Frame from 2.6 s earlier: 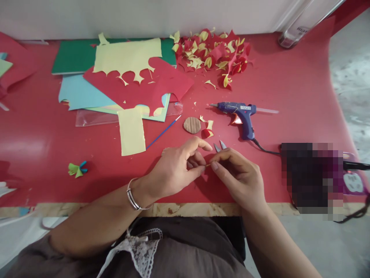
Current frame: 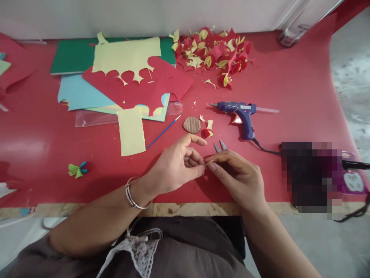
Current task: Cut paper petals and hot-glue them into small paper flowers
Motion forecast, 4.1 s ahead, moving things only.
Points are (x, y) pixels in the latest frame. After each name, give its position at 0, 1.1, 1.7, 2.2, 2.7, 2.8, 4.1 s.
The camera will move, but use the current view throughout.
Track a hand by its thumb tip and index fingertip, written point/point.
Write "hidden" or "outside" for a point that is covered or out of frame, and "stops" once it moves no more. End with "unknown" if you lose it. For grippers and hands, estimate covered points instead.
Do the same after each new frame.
thin yellow paper strip: (208, 163) (204, 164) (165, 114) (166, 116) (181, 125) (182, 127) (174, 138)
thin blue paintbrush: (164, 132) (164, 132) hidden hidden (191, 120) (189, 126) (188, 131)
small yellow paper rectangle: (131, 131) (131, 131) (131, 131) (125, 123) (114, 129) stops
left hand: (208, 171)/(204, 147) (208, 170)/(205, 153) (172, 121)/(164, 107) (173, 122)/(170, 118) (187, 128)/(184, 129) (191, 130)/(186, 131) (183, 122)/(180, 123)
right hand: (209, 163)/(208, 167) (207, 162)/(206, 168) (173, 126)/(173, 131) (173, 119)/(173, 125) (209, 127)/(208, 129) (207, 132)/(207, 134) (205, 134)/(209, 131)

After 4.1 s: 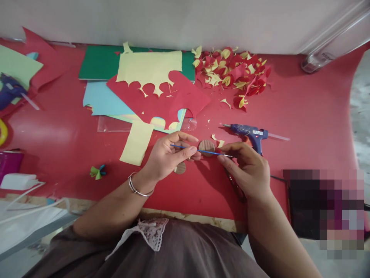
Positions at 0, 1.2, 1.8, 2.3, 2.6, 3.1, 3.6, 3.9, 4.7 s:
thin yellow paper strip: (190, 159) (192, 162) (194, 157) (195, 154) (196, 151) (197, 151) (179, 134) (188, 142) (204, 164)
thin blue paintbrush: (202, 151) (205, 159) (204, 158) (205, 155) (206, 152) (206, 153) (204, 152) (201, 180) (201, 180)
left hand: (201, 148)/(196, 145) (200, 155)/(199, 152) (200, 159)/(199, 149) (196, 156)/(193, 137) (193, 150)/(189, 133) (200, 155)/(193, 138) (183, 135)/(174, 131) (191, 142)/(183, 136) (207, 167)/(204, 155)
right hand: (218, 156)/(221, 153) (216, 160)/(223, 165) (216, 159)/(219, 163) (219, 157)/(222, 162) (222, 153)/(222, 160) (220, 154)/(221, 161) (219, 154)/(221, 161) (212, 161)/(214, 167) (208, 165)/(205, 166)

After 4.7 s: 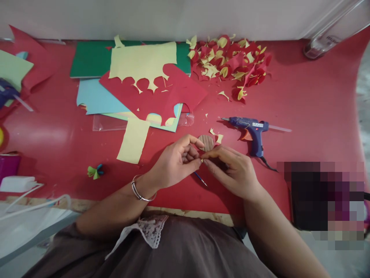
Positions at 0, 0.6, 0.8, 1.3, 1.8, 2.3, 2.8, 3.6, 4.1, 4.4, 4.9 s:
left hand: (205, 163)/(202, 150) (205, 164)/(201, 150) (204, 163)/(202, 149) (204, 161)/(200, 148) (208, 162)/(201, 148) (209, 162)/(197, 149) (208, 161)/(198, 147) (198, 159)/(205, 151) (207, 161)/(200, 148) (209, 162)/(201, 149) (209, 163)/(201, 150)

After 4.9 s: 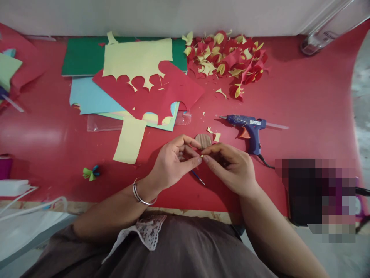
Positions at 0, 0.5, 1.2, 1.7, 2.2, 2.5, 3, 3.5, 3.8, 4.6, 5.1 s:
red and yellow paper petal: hidden hidden hidden hidden hidden (215, 147) (215, 147) (218, 149) (207, 158) (202, 164) (201, 164)
left hand: (207, 162)/(198, 149) (206, 157)/(198, 149) (208, 153)/(197, 148) (206, 151)/(197, 147) (199, 146)/(191, 137) (177, 144)/(176, 143) (175, 163)/(172, 161) (200, 162)/(197, 159) (207, 157)/(199, 150) (199, 164)/(202, 146) (198, 163)/(204, 152)
right hand: (205, 156)/(203, 157) (206, 155)/(205, 157) (207, 154)/(206, 156) (208, 153)/(207, 155) (209, 153)/(208, 158) (207, 157)/(206, 159) (222, 163)/(219, 162) (224, 156)/(221, 157) (211, 169)/(205, 167) stops

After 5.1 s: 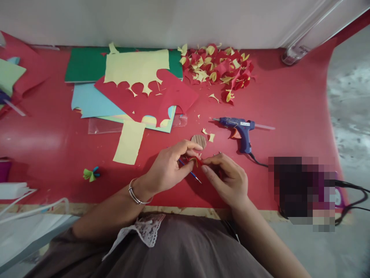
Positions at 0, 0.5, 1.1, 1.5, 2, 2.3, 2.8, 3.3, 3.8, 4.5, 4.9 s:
red and yellow paper petal: (197, 161) (199, 164) (201, 167) (202, 170) (198, 168) (198, 169) (192, 165) (191, 165) (193, 155) (186, 159) (184, 153)
blue hot glue gun: (240, 127) (240, 127) (240, 127) (240, 127) (240, 127) (240, 127) (240, 127) (240, 127) (240, 127) (241, 127) (228, 137)
left hand: (194, 162)/(200, 151) (192, 164)/(203, 157) (200, 177)/(201, 159) (197, 176)/(200, 161) (191, 165)/(194, 169) (190, 166)/(195, 168) (188, 161)/(192, 162) (191, 164)/(191, 161) (188, 154)/(185, 154) (183, 156)/(180, 155) (182, 152)/(178, 152)
right hand: (204, 166)/(202, 165) (207, 166)/(201, 166) (207, 168)/(202, 167) (207, 169)/(203, 169) (204, 168)/(199, 167) (203, 169)/(200, 169) (199, 169)/(197, 171) (198, 167)/(196, 168) (237, 140)/(241, 140) (235, 144)/(250, 137) (223, 154)/(236, 146)

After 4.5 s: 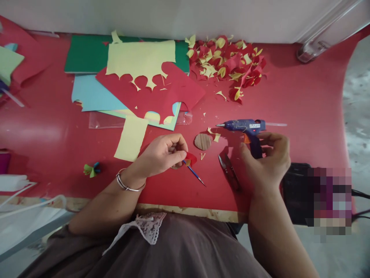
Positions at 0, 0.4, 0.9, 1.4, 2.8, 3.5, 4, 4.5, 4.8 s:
red and yellow paper petal: (190, 159) (189, 153) (190, 152) (190, 153) (191, 153) (195, 152) (201, 155) stops
blue hot glue gun: (249, 127) (235, 137) (231, 139) (230, 138) (229, 137) (236, 133) (249, 129) stops
left hand: (187, 155)/(183, 154) (185, 151)/(182, 151) (187, 149)/(184, 150) (186, 149)/(183, 150) (187, 150)/(184, 152) (190, 148)/(186, 149) (197, 152)/(192, 152) (206, 161)/(201, 156) (206, 161)/(199, 157)
right hand: (240, 145)/(258, 139) (228, 155)/(243, 147) (226, 154)/(239, 149) (228, 154)/(239, 151) (229, 153)/(239, 152) (233, 149)/(245, 146) (234, 149)/(239, 145) (208, 160)/(208, 158) (208, 159)/(207, 158)

